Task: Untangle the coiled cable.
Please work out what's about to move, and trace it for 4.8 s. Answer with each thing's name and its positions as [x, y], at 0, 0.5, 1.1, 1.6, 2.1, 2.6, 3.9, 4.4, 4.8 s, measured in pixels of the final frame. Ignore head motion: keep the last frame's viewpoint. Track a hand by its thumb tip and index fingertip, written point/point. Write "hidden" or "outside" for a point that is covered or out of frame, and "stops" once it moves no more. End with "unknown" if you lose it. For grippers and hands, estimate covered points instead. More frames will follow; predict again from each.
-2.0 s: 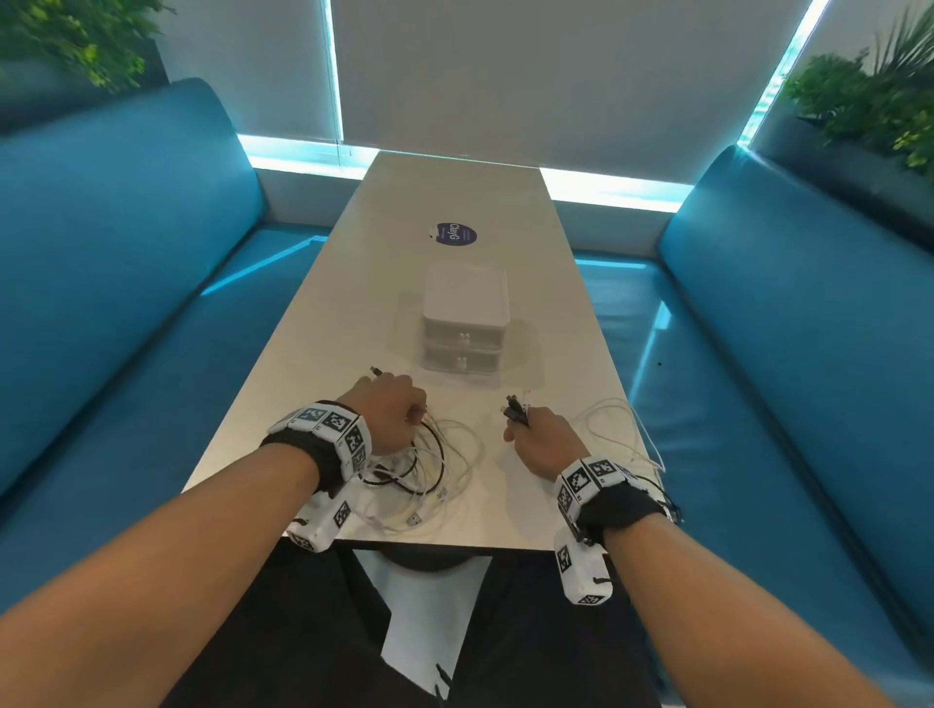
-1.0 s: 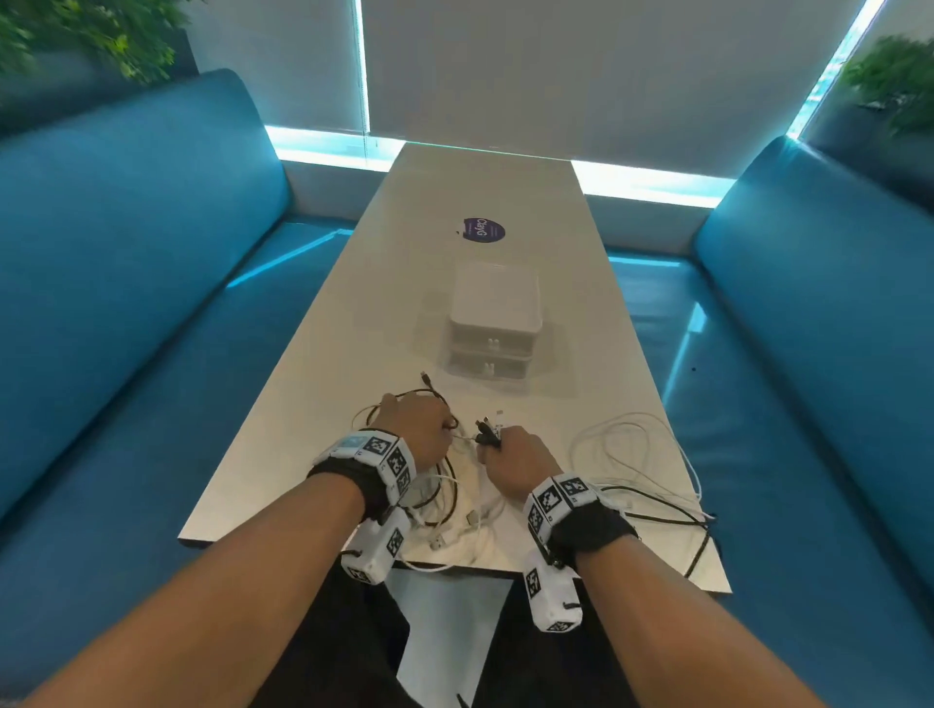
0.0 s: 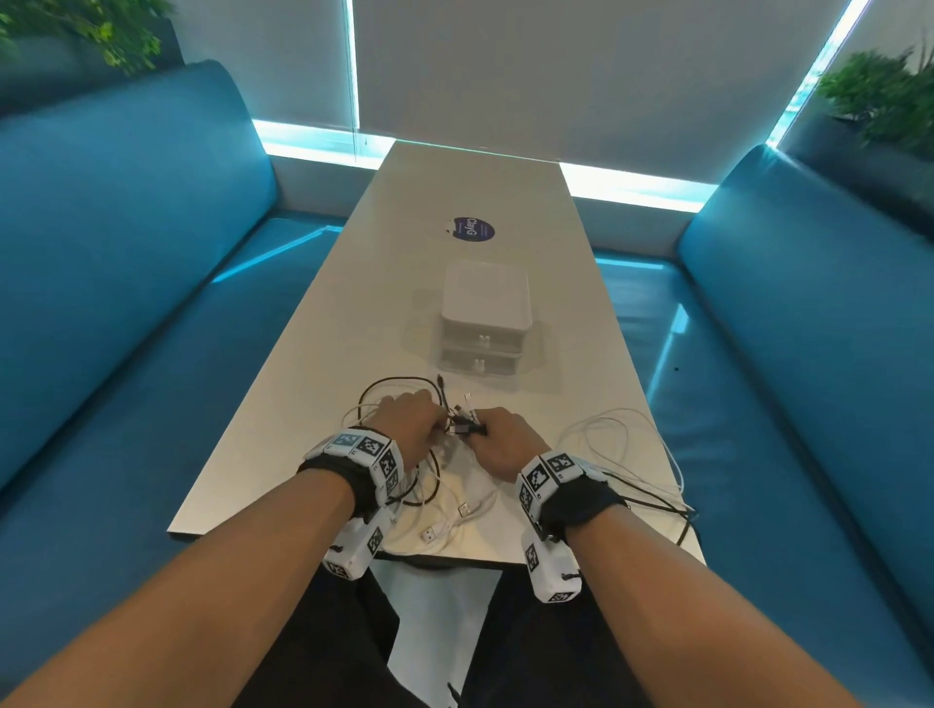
bunch of black and white cables: [467, 423] [482, 410] [529, 377] [529, 384] [538, 393] [539, 413] [528, 386] [531, 405] [522, 389]
black cable: [423, 438] [424, 434] [464, 422] [455, 402] [478, 433] [471, 430] [462, 462] [465, 453] [479, 453]
white cable: [450, 504] [438, 481] [477, 482] [482, 483] [492, 473] [493, 476] [488, 475] [499, 472] [502, 472]
white cable: [416, 508] [402, 491] [420, 492] [388, 414] [390, 409] [394, 411] [433, 507] [444, 502] [454, 510]
left hand: [441, 428]/[439, 431] [427, 388]/[431, 401] [473, 432]/[477, 434] [494, 440]/[501, 449] [464, 432]/[470, 447] [471, 422]/[454, 433] [465, 407]/[465, 412] [462, 401]/[457, 404] [470, 406]/[472, 402]
right hand: [468, 432]/[466, 440] [482, 416]/[490, 424] [514, 378]/[516, 403] [515, 392]/[514, 411] [535, 401]/[536, 412] [542, 420]/[550, 424] [530, 398]/[534, 398] [542, 410]/[539, 409] [526, 400]/[527, 403]

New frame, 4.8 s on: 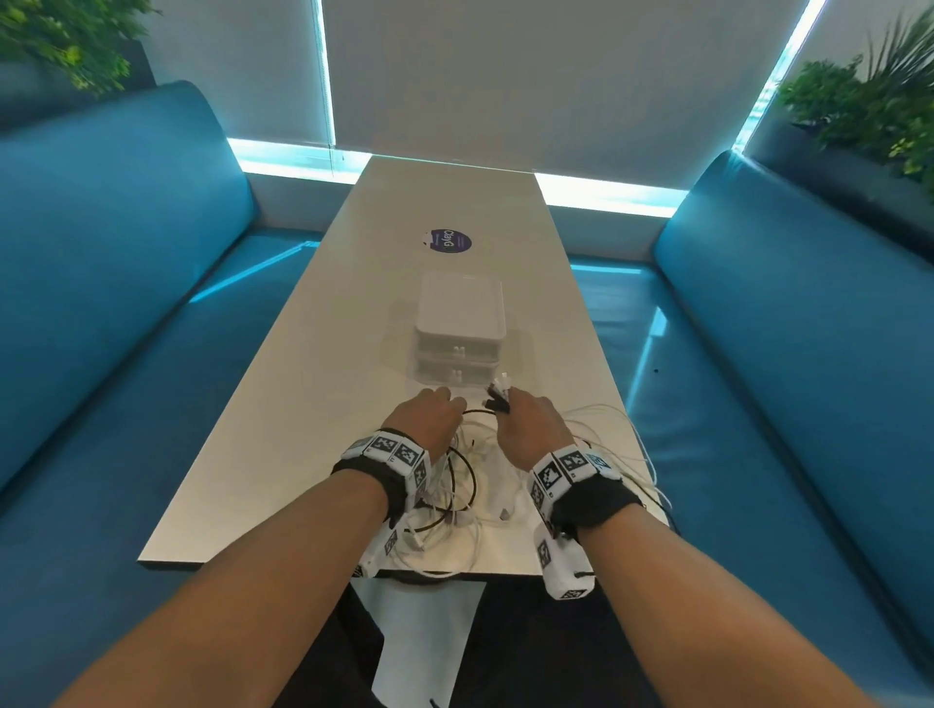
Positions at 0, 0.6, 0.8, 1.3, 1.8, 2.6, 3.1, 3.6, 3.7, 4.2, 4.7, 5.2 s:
bunch of black and white cables: [498, 399] [507, 401] [527, 401] [511, 385] [479, 418] [493, 407] [515, 407] [536, 406] [521, 408] [514, 408] [487, 424] [519, 414]
black cable: [458, 464] [447, 440] [442, 430] [443, 424] [469, 419] [470, 421] [488, 418] [501, 413] [501, 418] [510, 417] [562, 412] [574, 406]
white cable: [482, 482] [482, 479] [477, 481] [477, 482] [477, 501] [475, 498] [471, 500] [462, 494] [464, 495] [465, 495] [468, 498] [474, 491]
white cable: [435, 523] [430, 504] [419, 493] [421, 496] [416, 496] [413, 471] [397, 447] [386, 438] [387, 438] [382, 434] [396, 443] [400, 452]
left hand: [448, 418]/[450, 413] [448, 410]/[438, 415] [437, 417]/[428, 421] [437, 423]/[430, 424] [453, 427]/[450, 421] [449, 424]/[440, 425] [449, 428]/[441, 427] [435, 430]/[435, 421] [433, 431]/[435, 426] [433, 426]/[431, 426] [455, 422]/[452, 427] [457, 415]/[443, 416]
right hand: [502, 409]/[504, 412] [514, 409]/[513, 409] [537, 409]/[535, 409] [513, 398]/[522, 373] [481, 423]/[483, 426] [497, 414]/[501, 417] [521, 415]/[520, 415] [538, 415]/[543, 417] [527, 415]/[531, 414] [521, 415]/[522, 413] [493, 430]/[494, 431] [529, 418]/[527, 421]

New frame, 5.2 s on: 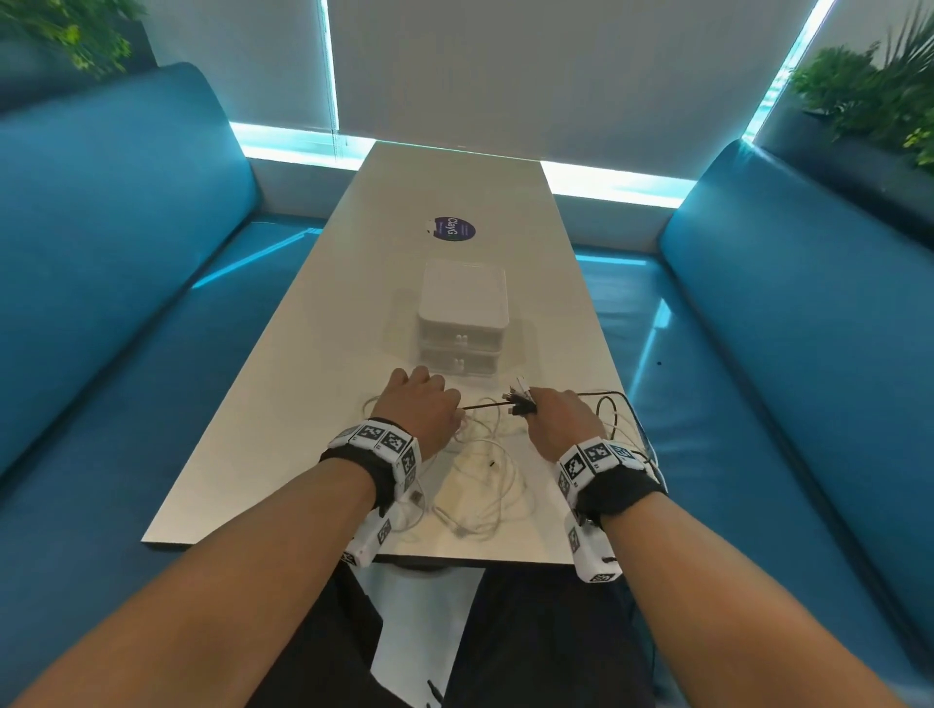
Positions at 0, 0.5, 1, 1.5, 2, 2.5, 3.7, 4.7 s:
bunch of black and white cables: [521, 403] [499, 401] [536, 394] [594, 425] [568, 426] [560, 406] [528, 386] [493, 396]
black cable: [576, 396] [582, 397] [609, 400] [688, 444] [657, 435] [671, 440] [665, 436] [645, 425]
white cable: [474, 479] [471, 485] [455, 467] [445, 463] [454, 468] [461, 469] [472, 463] [469, 470]
white cable: [401, 438] [414, 446] [422, 430] [392, 409] stops
left hand: [458, 403]/[445, 405] [458, 413]/[453, 408] [409, 409]/[420, 403] [403, 397]/[398, 387] [462, 393]/[465, 376] [471, 382]/[468, 398] [466, 433]/[474, 448] [469, 425]/[470, 441]
right hand: [530, 407]/[528, 411] [504, 409]/[505, 408] [546, 403]/[544, 403] [611, 441]/[604, 443] [578, 439]/[577, 437] [557, 421]/[557, 429] [530, 402]/[528, 401] [487, 410]/[490, 434]

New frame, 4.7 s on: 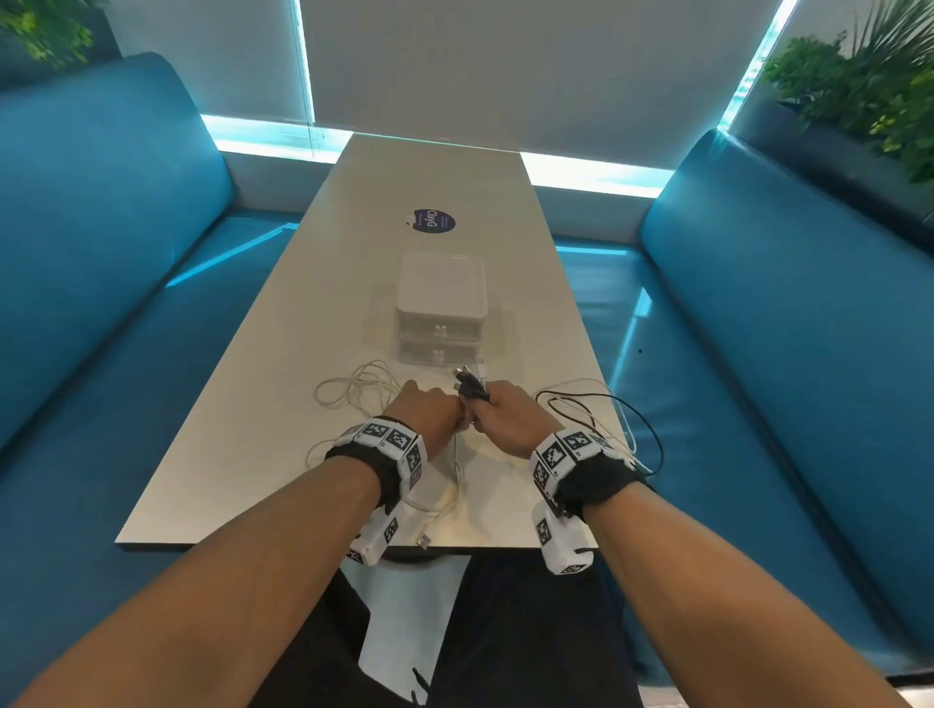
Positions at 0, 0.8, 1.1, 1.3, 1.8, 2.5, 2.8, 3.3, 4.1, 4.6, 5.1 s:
bunch of black and white cables: [471, 385] [486, 369] [472, 396] [513, 399] [471, 388] [536, 378] [533, 382] [472, 387] [475, 394] [513, 384] [510, 413]
white cable: [450, 460] [467, 452] [457, 454] [458, 430] [459, 433] [451, 396] [456, 398] [479, 415] [506, 400] [532, 387] [553, 409]
white cable: [362, 391] [362, 391] [362, 391] [362, 391] [362, 391] [362, 391] [362, 391] [362, 391] [362, 391] [411, 457] [410, 440]
left hand: [449, 415]/[451, 431] [450, 405]/[444, 418] [436, 396]/[434, 410] [398, 399]/[409, 409] [440, 399]/[441, 414] [384, 393]/[382, 407] [418, 385]/[402, 402] [439, 383]/[438, 403] [451, 396]/[437, 403] [414, 417]/[416, 400] [408, 411]/[405, 393]
right hand: [465, 400]/[470, 423] [487, 378]/[485, 384] [478, 407]/[474, 410] [521, 409]/[525, 407] [477, 400]/[472, 402] [544, 395]/[543, 386] [538, 395]/[539, 395] [478, 400]/[474, 405] [483, 402]/[482, 398] [521, 396]/[520, 393] [525, 421]/[518, 412]

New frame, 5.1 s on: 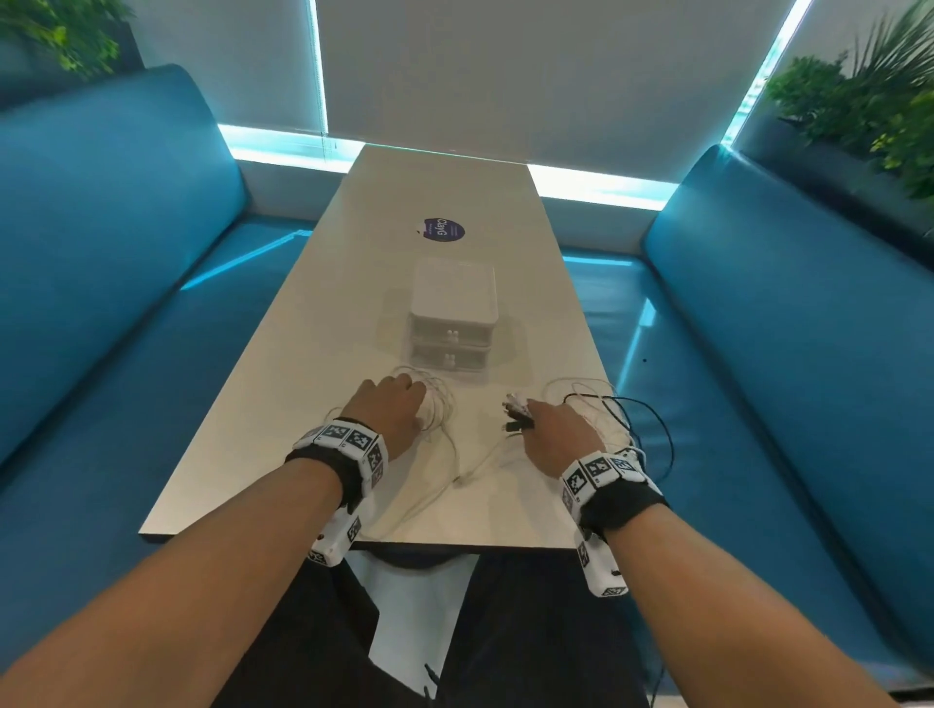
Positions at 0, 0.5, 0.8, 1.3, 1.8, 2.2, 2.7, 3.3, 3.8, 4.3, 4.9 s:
bunch of black and white cables: [520, 416] [569, 410] [519, 402] [485, 429] [485, 410] [482, 401] [499, 384] [528, 391] [484, 380] [546, 396] [483, 398]
black cable: [636, 416] [634, 416] [630, 412] [624, 420] [624, 417] [621, 418] [628, 420] [632, 413] [619, 406] [635, 399] [614, 410]
white cable: [562, 413] [577, 454] [568, 451] [568, 435] [573, 428] [571, 422] [584, 415] [587, 411] [577, 408] [589, 406] [578, 403]
white cable: [426, 438] [424, 432] [434, 437] [430, 437] [425, 441] [423, 437] [460, 447] [453, 443] [464, 440] [438, 439] [450, 446]
left hand: [421, 413]/[417, 395] [413, 380]/[408, 359] [438, 416]/[434, 397] [386, 397]/[403, 372] [393, 398]/[390, 399] [379, 364]/[367, 378] [469, 389]/[460, 393] [469, 414]/[456, 428] [477, 427]/[465, 434] [433, 408]/[434, 415] [457, 415]/[457, 416]
right hand: [534, 424]/[527, 415] [587, 428]/[580, 425] [525, 418]/[523, 413] [493, 441]/[493, 443] [488, 421]/[486, 424] [488, 413]/[475, 412] [490, 393]/[479, 411] [535, 405]/[538, 405] [467, 393]/[478, 419] [549, 407]/[556, 414] [481, 412]/[478, 422]

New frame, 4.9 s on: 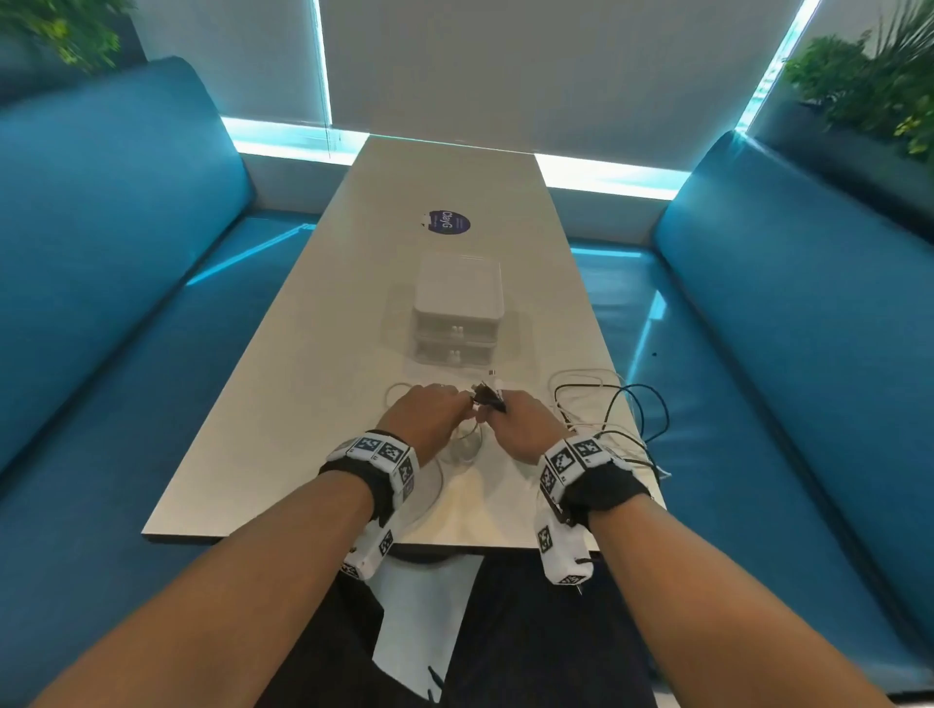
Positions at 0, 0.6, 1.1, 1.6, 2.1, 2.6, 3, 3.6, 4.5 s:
bunch of black and white cables: [489, 396] [524, 377] [484, 396] [538, 398] [531, 379] [493, 391] [543, 387] [516, 387] [543, 394]
black cable: [625, 409] [646, 409] [636, 413] [657, 407] [656, 432] [640, 426] [664, 431] [648, 428] [653, 424]
white cable: [587, 401] [609, 402] [584, 403] [607, 401] [619, 410] [601, 410] [620, 402] [615, 406] [626, 411]
white cable: [455, 445] [450, 450] [458, 459] [437, 447] [431, 441] [447, 457] [444, 435] [447, 447] [439, 447]
left hand: [462, 413]/[463, 414] [447, 406]/[444, 411] [468, 405]/[463, 415] [432, 411]/[435, 417] [411, 407]/[418, 406] [463, 400]/[466, 402] [440, 396]/[436, 406] [466, 393]/[456, 400] [439, 395]/[449, 399]
right hand: [487, 410]/[484, 421] [524, 387]/[528, 392] [489, 408]/[486, 410] [548, 405]/[548, 406] [535, 393]/[535, 390] [500, 408]/[492, 403] [551, 402]/[548, 398] [528, 400]/[526, 398] [560, 407]/[550, 403]

